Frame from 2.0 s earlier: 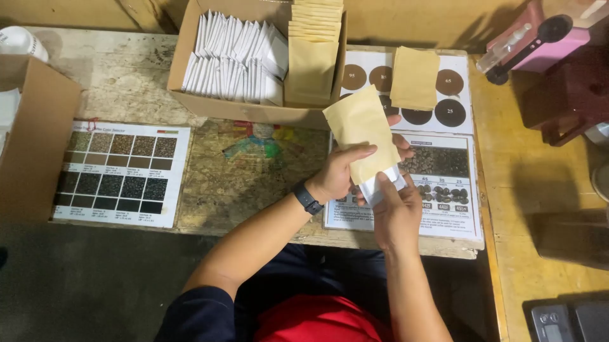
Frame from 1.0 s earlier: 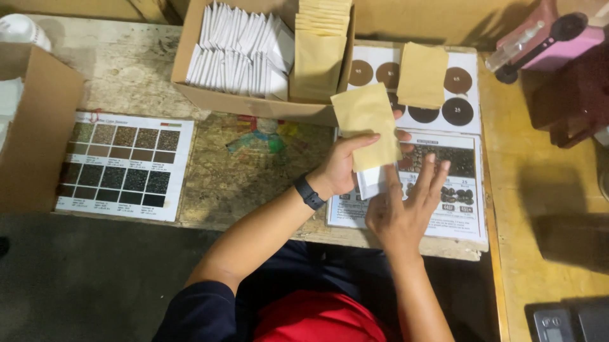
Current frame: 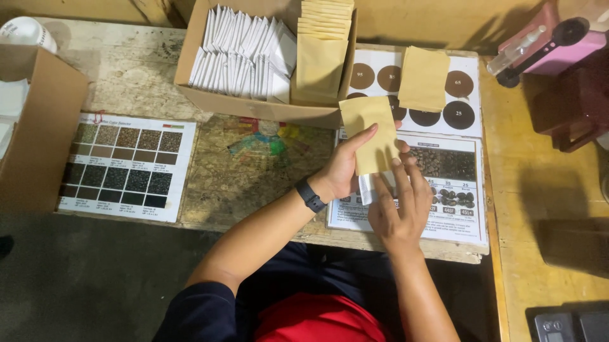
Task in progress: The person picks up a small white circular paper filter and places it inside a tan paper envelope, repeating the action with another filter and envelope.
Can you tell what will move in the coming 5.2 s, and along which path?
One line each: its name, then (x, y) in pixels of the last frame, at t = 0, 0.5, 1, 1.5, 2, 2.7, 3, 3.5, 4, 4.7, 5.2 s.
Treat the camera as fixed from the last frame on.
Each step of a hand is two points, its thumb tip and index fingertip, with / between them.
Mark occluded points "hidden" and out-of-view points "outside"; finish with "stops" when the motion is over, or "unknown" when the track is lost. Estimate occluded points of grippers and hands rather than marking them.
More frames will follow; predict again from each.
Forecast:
tan paper envelope: (370, 135) (372, 133) (374, 129) (371, 124) (380, 130) (370, 137) (374, 142) (373, 141) (379, 145) (384, 150) (386, 161)
white paper filter: (373, 182) (378, 178) (384, 179) (382, 173) (388, 179) (379, 182) (383, 187) (383, 185) (385, 190) hidden hidden
left hand: (381, 122)/(402, 124) (395, 136)/(409, 131) (391, 147)/(416, 129) (383, 147)/(409, 123) (391, 152)/(412, 141) (373, 132)/(405, 113) (377, 140)/(408, 118) (375, 141)/(407, 120) (381, 145)/(413, 125) (393, 150)/(418, 133) (395, 164)/(418, 137)
right hand: (390, 188)/(373, 174) (394, 171)/(380, 160) (391, 173)/(391, 150) (389, 177)/(387, 164) (391, 177)/(394, 162) (377, 177)/(383, 158) (383, 182)/(385, 169) (385, 180)/(385, 165) (386, 184)/(387, 168) (393, 177)/(394, 167) (386, 179)/(394, 164)

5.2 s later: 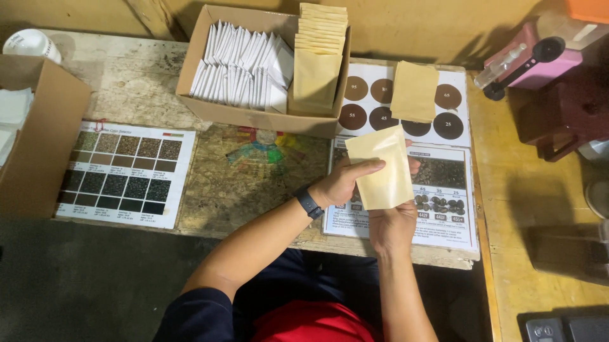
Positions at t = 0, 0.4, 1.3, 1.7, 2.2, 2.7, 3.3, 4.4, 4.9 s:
tan paper envelope: (381, 167) (382, 174) (389, 180) (389, 182) (397, 175) (405, 166) (406, 164) (404, 174) (397, 199)
left hand: (389, 170)/(410, 144) (389, 165)/(411, 146) (400, 170)/(412, 171) (388, 173)/(407, 159) (387, 160)/(394, 167) (396, 165)/(390, 168) (393, 158)/(395, 133) (396, 182)/(382, 189) (396, 178)/(379, 191)
right hand: (380, 185)/(388, 170) (364, 196)/(379, 178) (414, 181)/(398, 173) (403, 183)/(392, 176) (403, 187)/(397, 179) (413, 174)/(421, 165) (419, 176)/(419, 174) (412, 171)/(400, 177) (410, 171)/(397, 181)

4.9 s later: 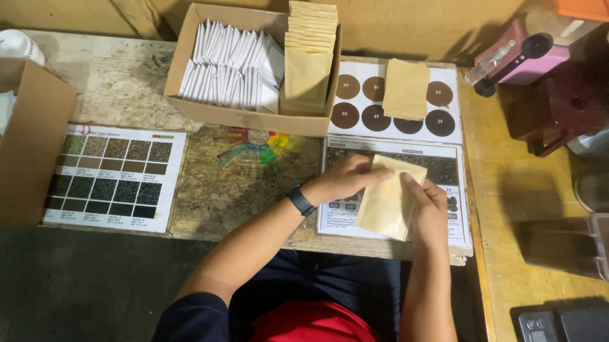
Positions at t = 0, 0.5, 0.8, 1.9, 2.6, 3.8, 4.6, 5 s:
tan paper envelope: (391, 197) (392, 191) (394, 163) (382, 190) (393, 161) (387, 190) (392, 167) (395, 164)
left hand: (390, 175)/(374, 189) (392, 168)/(367, 186) (392, 160)/(371, 179) (384, 150)/(357, 174) (391, 164)/(366, 184) (382, 162)/(369, 180) (390, 171)/(366, 184) (391, 170)/(369, 182)
right hand: (404, 169)/(391, 179) (413, 163)/(398, 171) (393, 167)/(382, 176) (402, 173)/(395, 187) (395, 163)/(384, 173) (406, 173)/(397, 177) (386, 176)/(383, 183) (402, 174)/(393, 181)

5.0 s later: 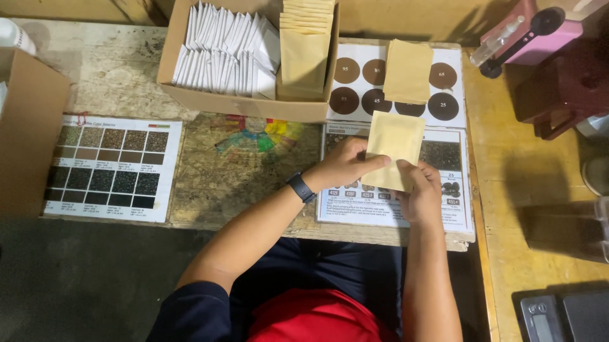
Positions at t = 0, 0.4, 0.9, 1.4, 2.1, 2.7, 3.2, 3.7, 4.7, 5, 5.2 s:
tan paper envelope: (393, 151) (389, 164) (381, 180) (412, 140) (376, 148) (394, 141) (392, 144) (388, 157) (384, 169) (389, 153) (384, 154)
left hand: (389, 157)/(367, 170) (386, 154)/(365, 171) (384, 147)/(357, 168) (390, 150)/(375, 120) (380, 132)/(385, 141) (389, 153)/(383, 162) (378, 158)/(370, 165) (381, 153)/(367, 168) (382, 144)/(377, 159) (381, 140)/(376, 152) (379, 141)/(372, 152)
right hand: (401, 161)/(392, 168) (400, 165)/(392, 173) (401, 163)/(393, 178) (395, 162)/(398, 156) (394, 159)/(381, 168) (402, 153)/(390, 157) (396, 155)/(388, 161) (395, 154)/(385, 165) (400, 155)/(388, 156) (403, 155)/(395, 158) (411, 155)/(402, 152)

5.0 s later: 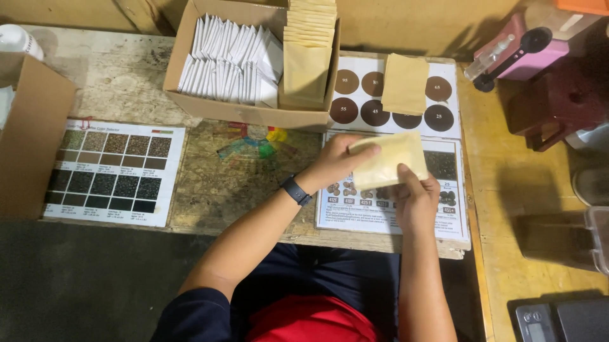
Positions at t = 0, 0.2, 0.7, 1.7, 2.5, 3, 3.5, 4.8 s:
tan paper envelope: (388, 161) (383, 162) (381, 158) (303, 81) stops
white paper filter: hidden hidden hidden hidden hidden hidden (278, 61) (373, 161)
left hand: (380, 148)/(375, 160) (379, 149)/(372, 160) (376, 149)/(375, 147) (301, 90)/(296, 73) (247, 49)/(256, 58) (258, 59)/(258, 53) (257, 55)/(255, 42) (358, 152)/(359, 152)
right hand: (401, 163)/(394, 166) (409, 163)/(401, 160) (389, 170)/(392, 171) (364, 179)/(365, 174) (364, 180)/(363, 178) (364, 180)/(363, 177) (364, 179)/(363, 176) (389, 170)/(396, 153)

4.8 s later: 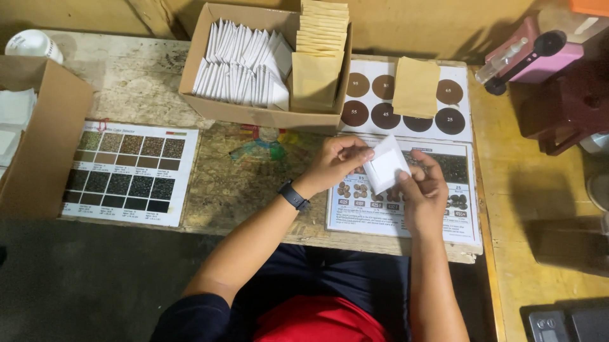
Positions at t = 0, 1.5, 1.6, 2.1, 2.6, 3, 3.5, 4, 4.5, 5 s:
white paper filter: (385, 164) (386, 187) (388, 186) (392, 182) (395, 176) (405, 179) (382, 181) (394, 175) (400, 174) (391, 181)
left hand: (370, 155)/(371, 155) (380, 174)/(379, 176) (383, 173)/(379, 175) (381, 175)/(380, 174) (378, 170)/(377, 169) (377, 178)/(375, 175) (378, 171)/(381, 169) (376, 168)/(381, 162) (381, 171)/(379, 169) (383, 171)/(363, 181)
right hand: (401, 173)/(409, 157) (378, 185)/(380, 179) (373, 184)/(375, 183) (393, 178)/(394, 172) (377, 181)/(384, 176) (391, 177)/(401, 179) (369, 184)/(376, 181) (388, 175)/(392, 170) (404, 171)/(403, 170) (400, 176)/(391, 183)

